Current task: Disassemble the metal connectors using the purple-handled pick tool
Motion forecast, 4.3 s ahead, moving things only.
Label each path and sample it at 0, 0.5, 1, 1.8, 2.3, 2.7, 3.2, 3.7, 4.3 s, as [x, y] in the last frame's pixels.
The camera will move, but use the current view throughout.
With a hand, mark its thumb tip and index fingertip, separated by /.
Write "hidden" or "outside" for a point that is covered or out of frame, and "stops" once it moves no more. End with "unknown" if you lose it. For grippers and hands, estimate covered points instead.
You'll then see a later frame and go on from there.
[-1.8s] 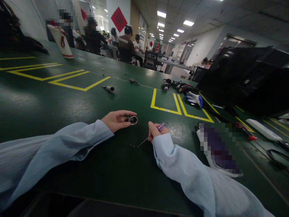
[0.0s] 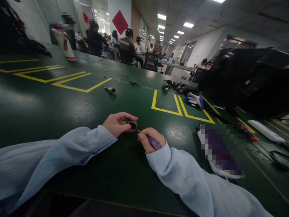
purple-handled pick tool: [149, 138] [149, 140] [147, 140] [153, 143] [151, 141] [153, 141] [146, 141] [145, 144] [153, 146]
right hand: [140, 134]/[139, 141] [139, 136]/[138, 142] [138, 137]/[137, 143] [146, 134]/[148, 149] [142, 133]/[149, 148] [145, 137]/[146, 148] [137, 138]/[138, 143] [136, 140]/[138, 145] [142, 141]/[145, 152]

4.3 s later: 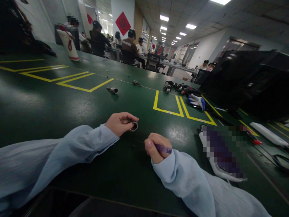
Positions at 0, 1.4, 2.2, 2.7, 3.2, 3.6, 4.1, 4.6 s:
purple-handled pick tool: [156, 146] [149, 140] [147, 143] [148, 145] [146, 149] [144, 149] [143, 153] [138, 152]
round metal connector: [133, 126] [136, 126] [134, 127] [133, 124] [109, 97] [104, 91] stops
left hand: [138, 126]/[137, 121] [135, 126]/[140, 120] [136, 127]/[139, 123] [135, 123]/[136, 120] [110, 99]/[111, 94] [107, 93]/[105, 84] [127, 114]/[132, 106] [131, 129]/[140, 127]
right hand: [145, 141]/[147, 153] [141, 139]/[140, 143] [139, 140]/[139, 144] [138, 145]/[139, 149] [136, 151]/[138, 153] [135, 151]/[137, 153] [134, 155]/[131, 153] [129, 156]/[124, 154]

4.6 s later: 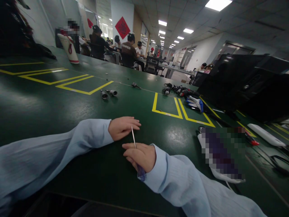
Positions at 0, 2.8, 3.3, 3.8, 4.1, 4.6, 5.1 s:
purple-handled pick tool: [137, 154] hidden [147, 155] [151, 153] [150, 147] [154, 153] [158, 139]
round metal connector: [104, 95] [105, 97] [126, 113] [134, 125] stops
left hand: [130, 131]/[139, 129] [108, 100]/[106, 95] [129, 117]/[130, 111] [136, 130]/[140, 123] stops

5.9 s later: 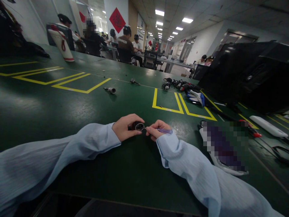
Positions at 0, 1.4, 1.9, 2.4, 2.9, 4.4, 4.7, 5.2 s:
purple-handled pick tool: [158, 130] [154, 131] [155, 130] [155, 132] [156, 130] [156, 131] [153, 135] [155, 133]
right hand: [146, 127]/[152, 131] [149, 128]/[143, 130] [150, 127]/[144, 129] [150, 127]/[144, 132] [152, 125]/[147, 131] [152, 127]/[147, 134] [148, 132]/[144, 138] [151, 129]/[146, 135]

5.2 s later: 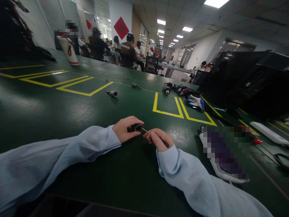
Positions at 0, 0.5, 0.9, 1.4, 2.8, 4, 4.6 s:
purple-handled pick tool: [155, 137] [156, 135] [156, 136] [158, 135] [155, 136] [153, 139] [154, 144]
round metal connector: [137, 128] [138, 129] [137, 128] [137, 131] [137, 129] [172, 107] [173, 109]
left hand: [140, 132]/[143, 125] [139, 133]/[143, 126] [139, 133]/[144, 125] [139, 134]/[145, 127] [139, 133]/[143, 127] [171, 111]/[174, 106] [173, 115]/[175, 105]
right hand: [151, 132]/[146, 139] [153, 130]/[149, 138] [152, 131]/[148, 139] [154, 131]/[152, 139] [152, 132]/[148, 141] [146, 141]/[145, 146] [147, 145]/[147, 150]

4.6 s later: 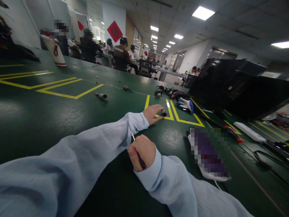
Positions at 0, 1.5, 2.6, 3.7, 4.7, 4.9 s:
purple-handled pick tool: [137, 149] [137, 146] [138, 144] [138, 137] [135, 144] [132, 147]
round metal connector: [102, 96] [120, 133] [121, 133] [120, 133] [120, 132] [118, 130]
left hand: [162, 119]/[164, 109] [129, 138]/[125, 135] [130, 137]/[124, 136] [130, 140]/[124, 137] [129, 135]/[123, 134] [130, 135]/[122, 133]
right hand: [129, 151]/[129, 156] [130, 144]/[132, 155] [131, 138]/[133, 152] [140, 130]/[140, 140] [129, 140]/[129, 152] [125, 147]/[126, 156]

